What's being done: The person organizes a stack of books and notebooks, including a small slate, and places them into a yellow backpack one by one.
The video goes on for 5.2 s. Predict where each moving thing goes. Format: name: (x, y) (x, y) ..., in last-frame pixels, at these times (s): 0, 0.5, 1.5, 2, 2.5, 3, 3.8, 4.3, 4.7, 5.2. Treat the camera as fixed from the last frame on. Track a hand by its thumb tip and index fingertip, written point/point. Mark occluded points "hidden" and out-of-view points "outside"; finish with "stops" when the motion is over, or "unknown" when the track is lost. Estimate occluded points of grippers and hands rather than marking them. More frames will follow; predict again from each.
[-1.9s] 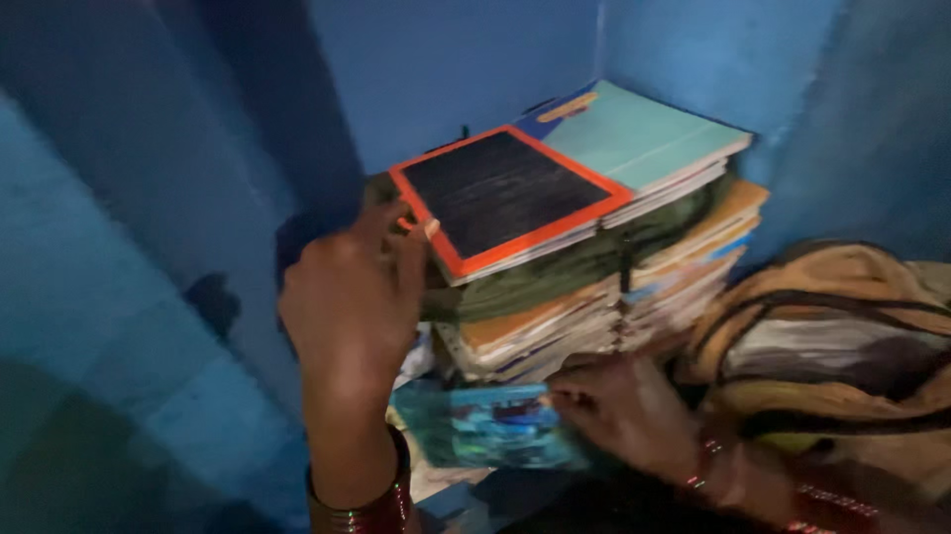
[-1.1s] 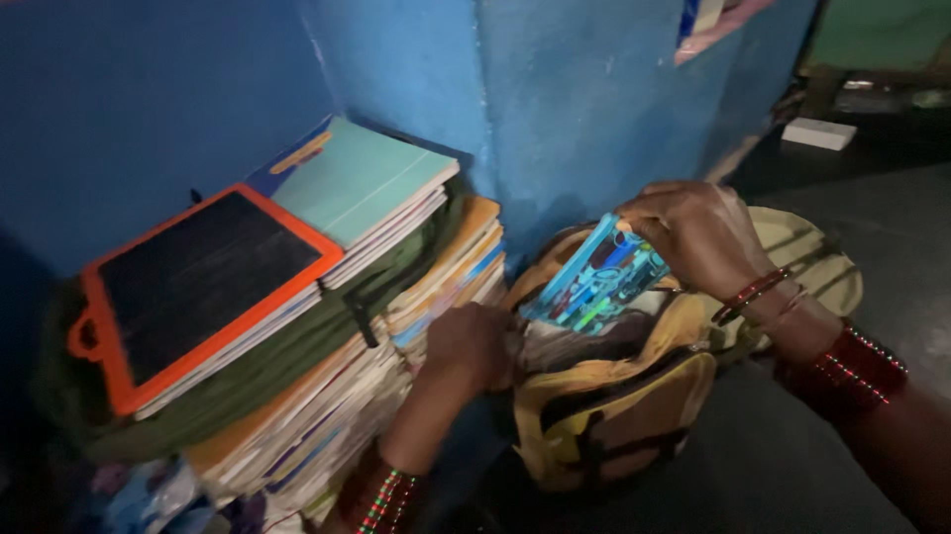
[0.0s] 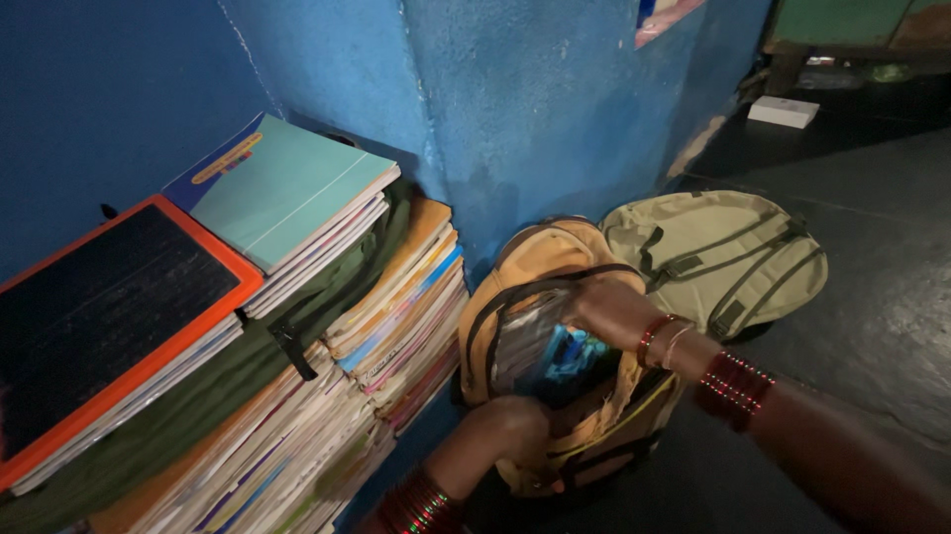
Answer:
orange-framed black slate: (101, 332) (101, 332) (101, 332) (89, 326) (118, 393) (125, 313) (408, 170) (538, 218) (525, 236) (557, 277)
yellow backpack: (568, 363) (563, 363) (579, 380) stops
left hand: (556, 493)/(523, 455) (546, 476)/(516, 446) (171, 367)/(119, 314) (153, 380)/(126, 371) (185, 476)/(162, 467) (1, 390)/outside (299, 286)/(295, 236) (469, 306)/(474, 297) (467, 323)/(467, 321) (501, 350)/(491, 346)
right hand: (573, 321)/(562, 323) (570, 305)/(575, 297) (410, 322)/(399, 312) (343, 339)/(331, 327) (328, 298)/(329, 322) (353, 258)/(345, 271) (516, 234)/(507, 219) (626, 200)/(636, 208) (634, 216)/(616, 216) (648, 236)/(641, 235)

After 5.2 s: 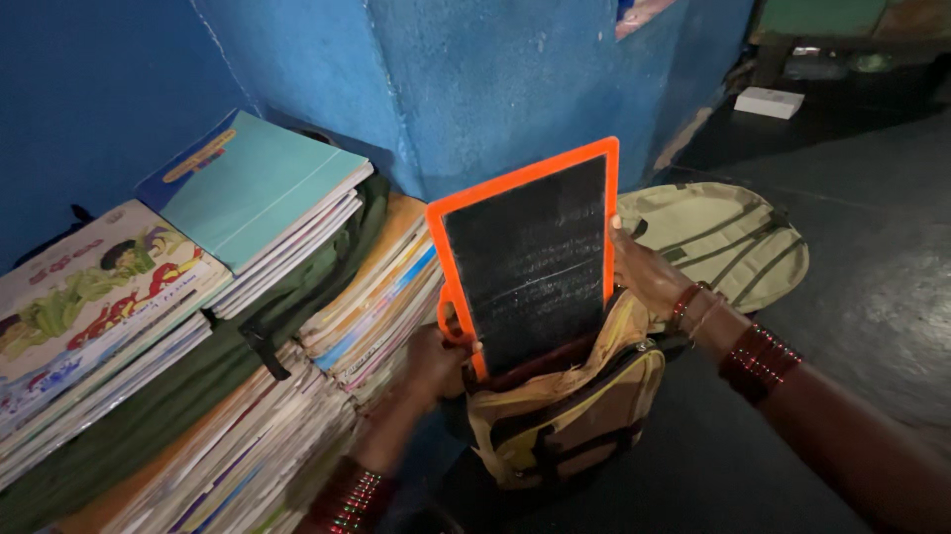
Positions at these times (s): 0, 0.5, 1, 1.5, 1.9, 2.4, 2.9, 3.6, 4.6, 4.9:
orange-framed black slate: (532, 270) (544, 300) (550, 334) (552, 330) (534, 334) (519, 342) (534, 351) (531, 349) (510, 358) (510, 358)
left hand: (478, 345)/(468, 340) (485, 354)/(481, 358) (476, 353)/(489, 356) (508, 349)/(500, 329) (490, 339)/(505, 308) (471, 358)/(468, 357) (513, 365)/(503, 346) (507, 367)/(505, 349) (200, 333)/(163, 319) (203, 333)/(166, 338)
right hand: (619, 228)/(616, 227) (625, 229)/(621, 239) (600, 232)/(572, 263) (589, 241)/(567, 266) (553, 325)/(543, 297) (564, 339)/(537, 316) (576, 335)/(559, 321) (568, 332)/(560, 323) (500, 351)/(456, 321) (507, 352)/(473, 327)

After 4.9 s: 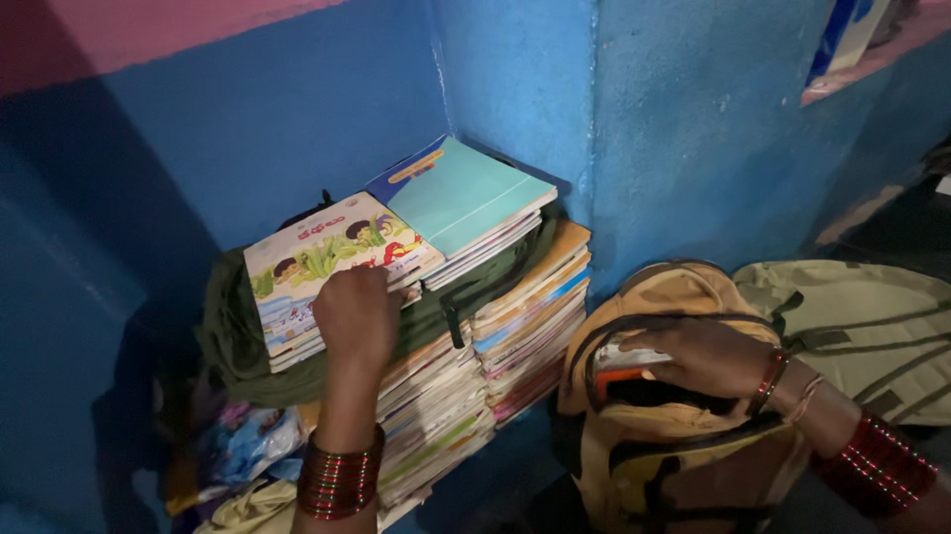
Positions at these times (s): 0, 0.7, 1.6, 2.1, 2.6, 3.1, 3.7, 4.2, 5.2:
mint notebook with blue corner: (461, 193) (461, 193) (492, 210) (539, 242) (582, 193) (656, 243) (689, 349) (729, 508) (683, 381)
left hand: (410, 294)/(384, 292) (470, 271)/(437, 232) (518, 267)/(512, 256) (609, 337)/(599, 309) (517, 252)/(454, 220) (609, 293)/(605, 270) (643, 378)/(635, 362) (642, 494)/(642, 501) (640, 375)/(647, 366)
right hand: (650, 375)/(618, 346) (629, 375)/(597, 356) (645, 337)/(639, 300) (638, 259)/(650, 285) (693, 247)/(666, 243) (715, 301)/(703, 290) (738, 378)/(727, 326) (791, 474)/(757, 468) (756, 354)/(739, 352)

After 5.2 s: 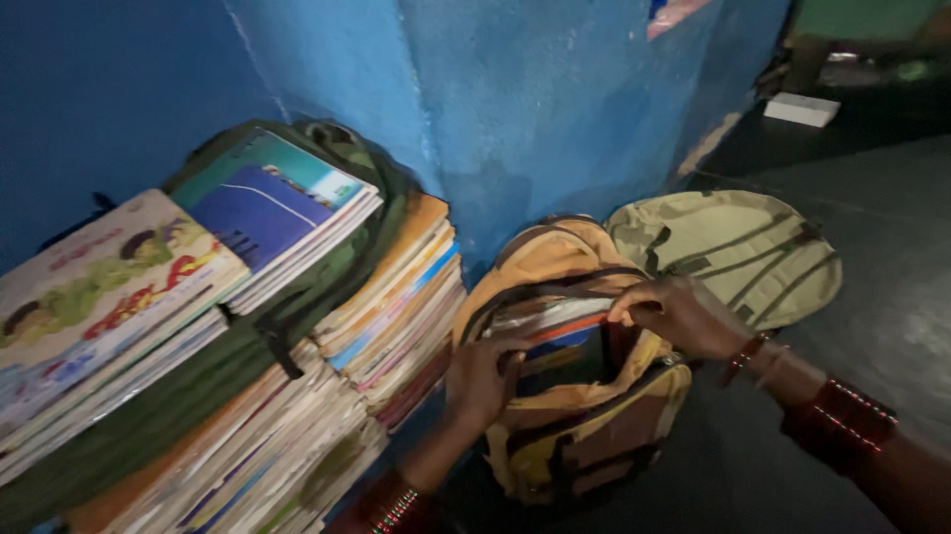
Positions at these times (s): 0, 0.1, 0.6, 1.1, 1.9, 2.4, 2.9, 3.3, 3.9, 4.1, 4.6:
cream illustrated storybook: (101, 300) (101, 300) (101, 300) (101, 300) (101, 300) (83, 305) (88, 289) (104, 279) (116, 280) (87, 257) (347, 154)
left hand: (521, 356)/(527, 345) (514, 343)/(520, 330) (261, 240)/(249, 213) (34, 342)/(8, 317) (23, 369)/outside outside (14, 343)/(15, 358) (39, 337)/(51, 348) (59, 327)/(69, 300) (50, 339)/(18, 273) (248, 287)/(225, 213)
right hand: (627, 313)/(612, 313) (615, 311)/(598, 311) (421, 275)/(410, 269) (288, 343)/(264, 296) (110, 384)/(124, 309) (110, 412)/(114, 325) (124, 431)/(108, 336) (147, 427)/(120, 335) (181, 427)/(132, 367) (207, 398)/(170, 354) (443, 218)/(436, 198)

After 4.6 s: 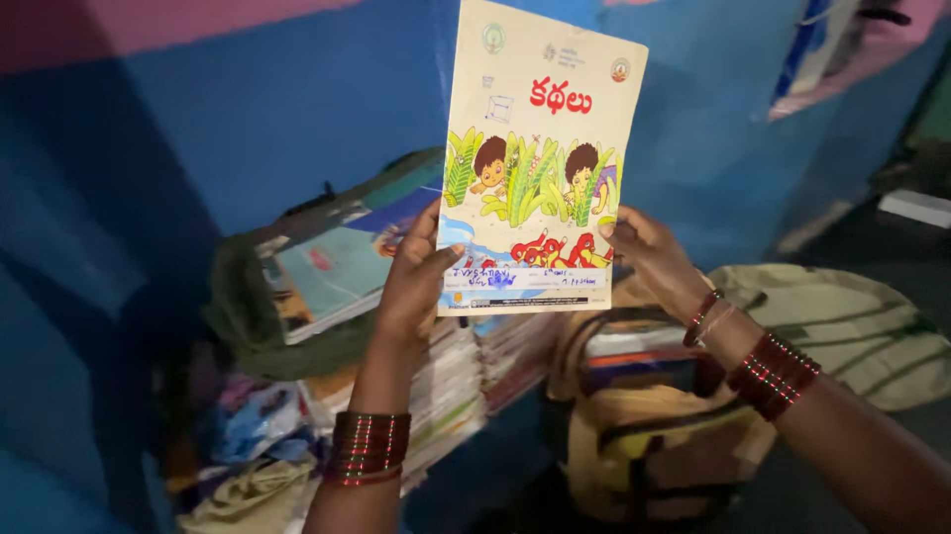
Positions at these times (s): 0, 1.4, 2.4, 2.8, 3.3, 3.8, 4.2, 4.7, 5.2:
cream illustrated storybook: (538, 171) (681, 328) (668, 367) (666, 370) (666, 378) (663, 385) stops
left hand: (466, 248)/(457, 196) (623, 347)/(617, 335) (613, 377)/(603, 352) (610, 380)/(608, 360) (610, 381)/(600, 374) (603, 384)/(600, 378) (605, 391)/(604, 387) stops
right hand: (605, 227)/(592, 214) (744, 332)/(740, 321) (730, 353)/(735, 342) (738, 357)/(726, 338) (737, 362)/(732, 360) (726, 370)/(727, 372) (718, 367)/(719, 371) (714, 378)/(719, 374) (697, 380)/(714, 374)

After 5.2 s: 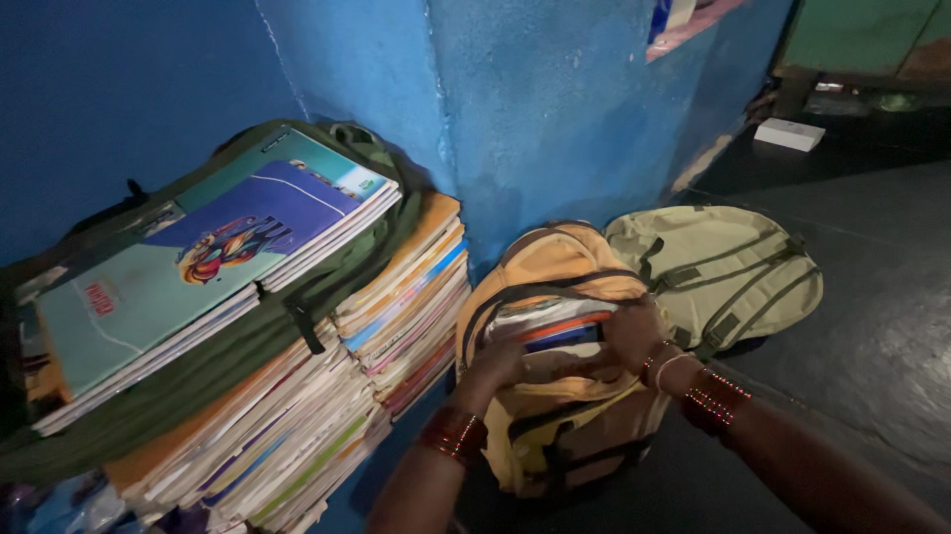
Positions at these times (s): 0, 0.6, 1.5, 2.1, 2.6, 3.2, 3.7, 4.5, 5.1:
mint and purple elephant notebook: (211, 257) (211, 257) (211, 257) (211, 257) (214, 262) (226, 241) (363, 273) (341, 300) (384, 274)
left hand: (520, 366)/(518, 364) (517, 350)/(525, 340) (554, 348)/(528, 334) (276, 282)/(244, 249) (276, 279)/(258, 257) (220, 221)/(239, 204) (309, 305)/(332, 283) (248, 287)/(215, 308) (294, 244)/(282, 243)
right hand: (601, 350)/(617, 340) (607, 339)/(594, 332) (566, 351)/(549, 310) (461, 295)/(444, 269) (435, 319)/(415, 292) (440, 293)/(435, 269) (510, 215)/(458, 244) (441, 330)/(422, 293) (455, 290)/(449, 273)

